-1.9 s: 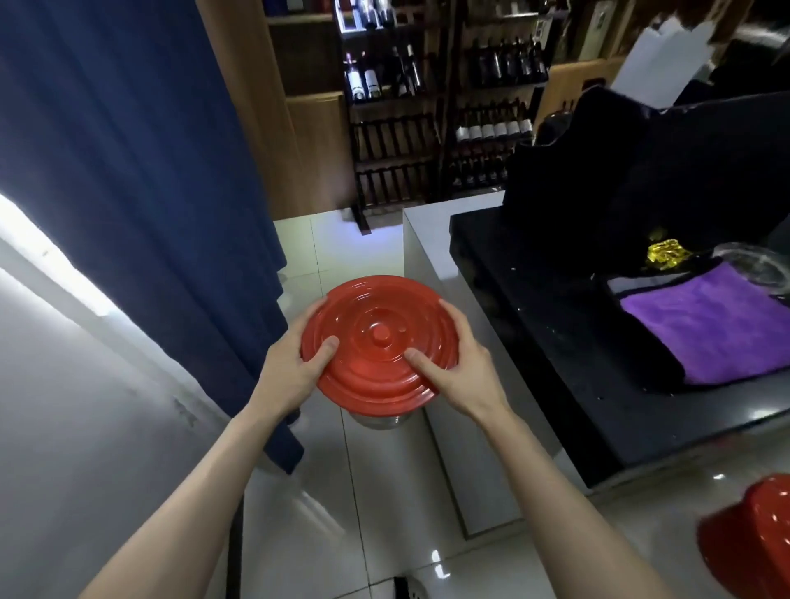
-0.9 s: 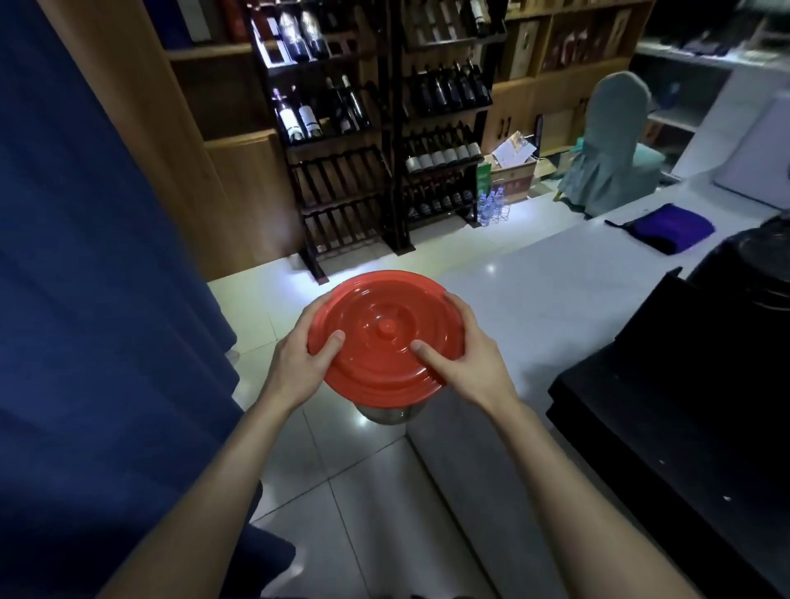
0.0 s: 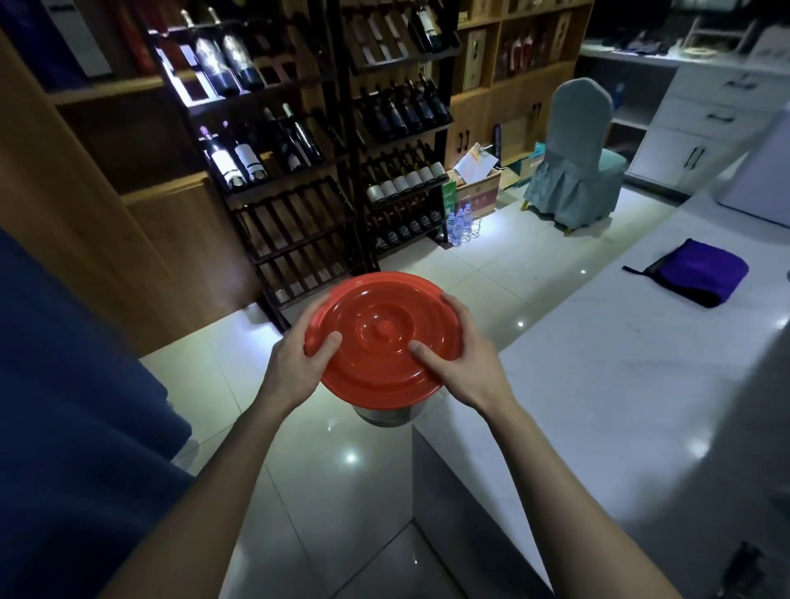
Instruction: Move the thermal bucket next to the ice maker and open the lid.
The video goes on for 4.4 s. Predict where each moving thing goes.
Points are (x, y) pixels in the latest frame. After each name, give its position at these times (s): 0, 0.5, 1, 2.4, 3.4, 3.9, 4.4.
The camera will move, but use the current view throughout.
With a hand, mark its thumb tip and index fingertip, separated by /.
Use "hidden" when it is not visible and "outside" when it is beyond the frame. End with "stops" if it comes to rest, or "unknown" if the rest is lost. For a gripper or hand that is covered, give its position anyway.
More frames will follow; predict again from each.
red round bucket lid: (384, 338) (340, 262) (327, 224) (485, 128) (669, 132) (755, 151) outside
stainless steel bucket: (388, 414) (336, 323) (317, 273) (453, 126) (622, 67) (702, 35) (750, 42)
left hand: (339, 330)/(330, 293) (308, 253)/(309, 225) (300, 216)/(305, 193) (473, 122)/(483, 110) (661, 121)/(684, 112) (756, 139)/(787, 140) outside
right hand: (409, 342)/(441, 292) (355, 264)/(391, 233) (336, 223)/(371, 199) (487, 127)/(519, 115) (670, 128)/(718, 124) (751, 143)/outside outside

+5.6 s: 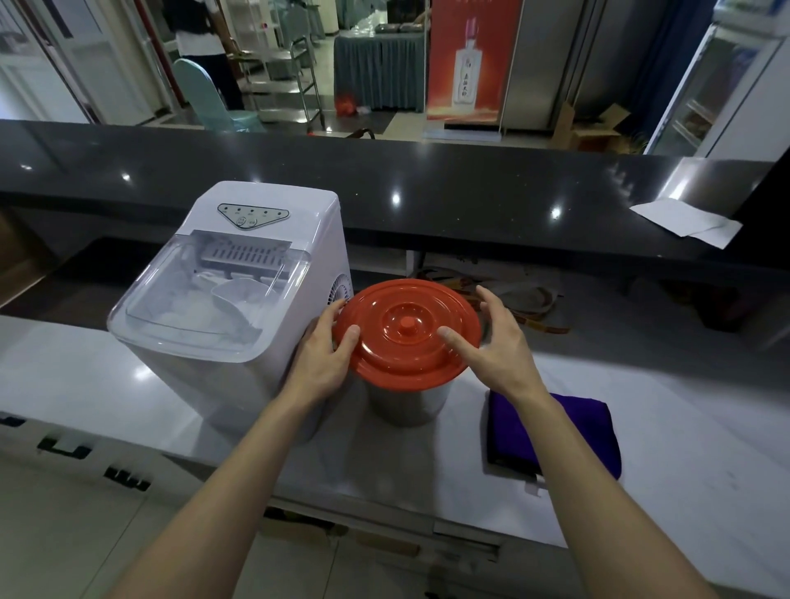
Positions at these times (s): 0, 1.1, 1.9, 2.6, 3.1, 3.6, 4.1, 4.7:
red round bucket lid: (407, 332) (401, 331) (406, 326) (440, 280) (473, 185) (482, 192) (492, 213) (494, 215)
stainless steel bucket: (407, 398) (408, 352) stops
left hand: (356, 327)/(343, 299) (350, 332)/(344, 308) (338, 327)/(342, 304) (364, 278)/(374, 248) (399, 189)/(404, 207) (418, 193)/(412, 173) (445, 210)/(437, 201) (444, 214)/(435, 201)
right hand: (440, 329)/(480, 287) (400, 326)/(410, 315) (414, 324)/(451, 287) (502, 250)/(497, 258) (552, 204)/(537, 195) (555, 195)/(558, 192) (527, 222)/(532, 223) (540, 219)/(561, 206)

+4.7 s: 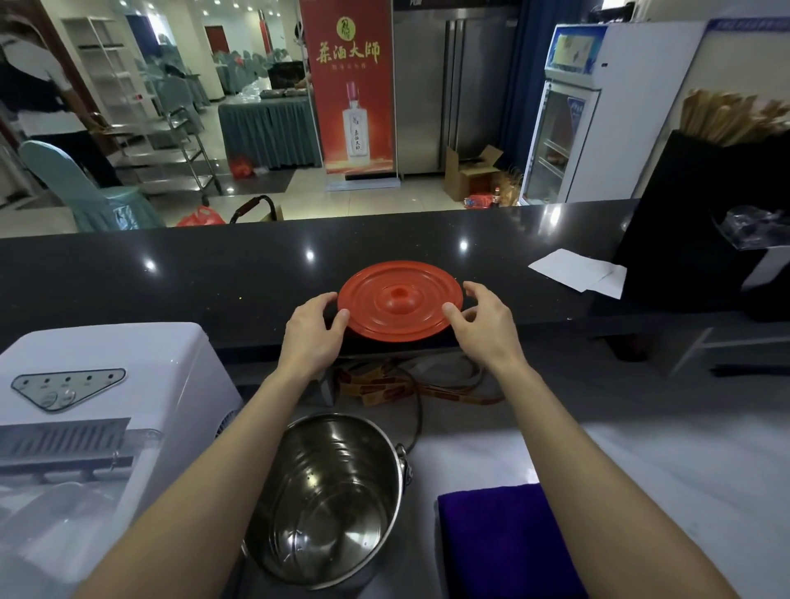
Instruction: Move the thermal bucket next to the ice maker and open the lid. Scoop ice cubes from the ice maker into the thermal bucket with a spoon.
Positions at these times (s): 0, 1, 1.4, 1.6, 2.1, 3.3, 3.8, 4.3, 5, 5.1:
clear ice maker lid: (56, 509) (56, 509) (56, 509) (56, 509) (47, 517) outside outside (5, 342) outside outside
left hand: (345, 309)/(333, 293) (276, 344)/(268, 308) (116, 417)/(123, 373) (34, 465)/(46, 414) outside outside outside outside outside outside
right hand: (448, 302)/(466, 281) (357, 363)/(375, 315) (221, 464)/(257, 405) (150, 516)/(204, 448) (19, 583)/(99, 485) outside/(112, 500) (109, 438)/(144, 361) (144, 408)/(177, 336) (130, 433)/(175, 356) (128, 435)/(177, 356)

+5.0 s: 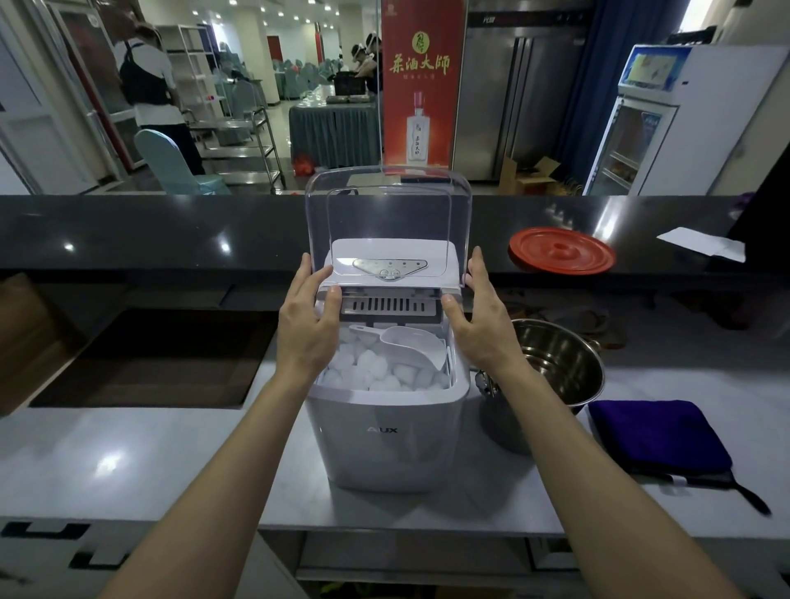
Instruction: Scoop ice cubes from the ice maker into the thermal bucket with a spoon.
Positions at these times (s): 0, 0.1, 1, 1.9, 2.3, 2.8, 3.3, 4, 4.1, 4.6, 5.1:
stainless steel bucket: (547, 377) (547, 377) (547, 377) (541, 376) (545, 387) (554, 424) (561, 427) (555, 423) stops
white plastic ice scoop: (410, 345) (410, 345) (410, 345) (410, 345) (410, 345) (410, 345) (410, 345) (410, 345) (410, 345) (410, 345) (387, 338)
left hand: (336, 283)/(332, 266) (336, 284)/(332, 267) (462, 311)/(456, 284) (491, 370)/(478, 342) (489, 385)/(484, 353) (488, 421)/(484, 385) (500, 412)/(473, 378) (483, 348)/(477, 310) (453, 338)/(446, 299) (318, 323)/(320, 289) (318, 328)/(322, 303)
right hand: (447, 294)/(477, 247) (446, 294)/(478, 248) (540, 331)/(568, 295) (566, 367)/(571, 332) (578, 376)/(574, 357) (589, 410)/(587, 392) (585, 401)/(595, 369) (543, 344)/(551, 304) (511, 341)/(521, 302) (382, 332)/(389, 313) (374, 329)/(374, 317)

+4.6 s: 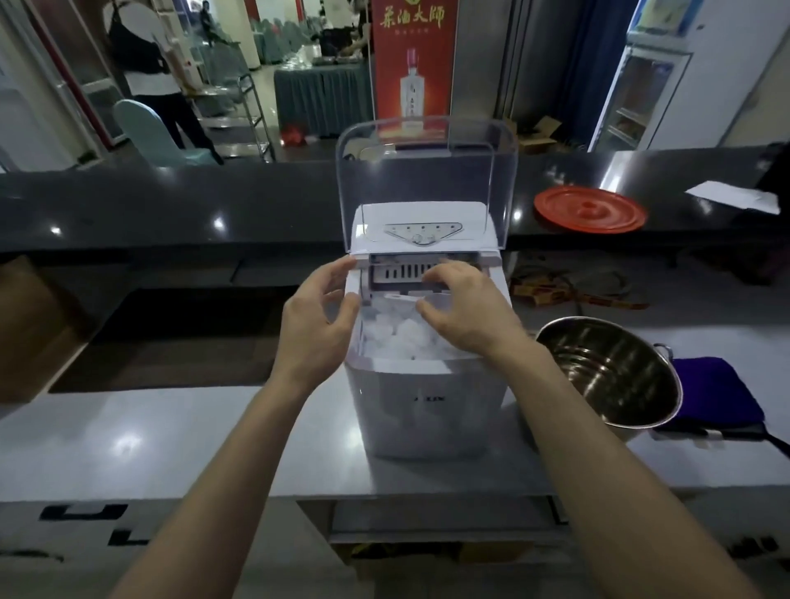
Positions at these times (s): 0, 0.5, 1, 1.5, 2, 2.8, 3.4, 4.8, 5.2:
white plastic ice scoop: (428, 306) (423, 307) (438, 274) (450, 294) (445, 308) (427, 329) (427, 339) (435, 294) (444, 303)
left hand: (354, 293)/(354, 257) (352, 299)/(354, 272) (364, 298)/(371, 275) (360, 300)/(371, 282) (360, 301)/(370, 281) (359, 297)/(354, 274) stops
right hand: (419, 300)/(424, 280) (409, 298)/(406, 286) (437, 241)/(457, 238) (461, 264)/(472, 272) (456, 284)/(468, 299) (452, 304)/(460, 321) (460, 310)/(465, 324) (478, 279)/(471, 300) (485, 290)/(482, 306)

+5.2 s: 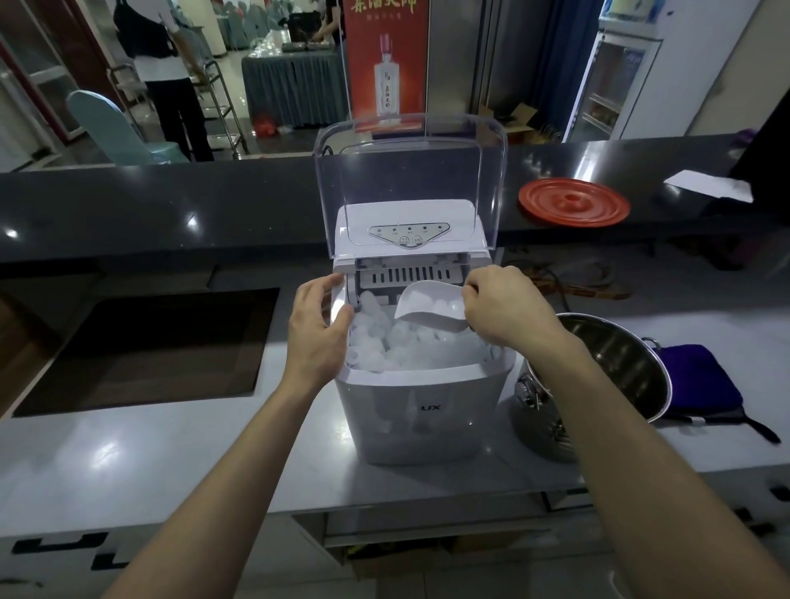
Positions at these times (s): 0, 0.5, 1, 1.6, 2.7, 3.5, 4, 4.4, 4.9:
white plastic ice scoop: (433, 305) (410, 337) (396, 331) (396, 326) (393, 330) (430, 290) (569, 299) (592, 351) (585, 352)
scoopful of ice cubes: (431, 303) (406, 336) (392, 331) (394, 330) (391, 333) (431, 290) (572, 298) (590, 352) (581, 353)
left hand: (346, 301)/(341, 279) (349, 301)/(343, 278) (347, 302)/(342, 279) (346, 303)/(342, 279) (345, 301)/(341, 278) (345, 281)/(348, 263) (485, 262)/(493, 241) (548, 282)/(556, 264) (525, 334)/(526, 327)
right hand: (476, 291)/(473, 308) (450, 317)/(444, 325) (435, 316)/(433, 333) (435, 313)/(431, 327) (428, 306)/(428, 322) (478, 277)/(470, 300) (628, 301)/(608, 318) (646, 354)/(635, 364) (634, 354)/(621, 362)

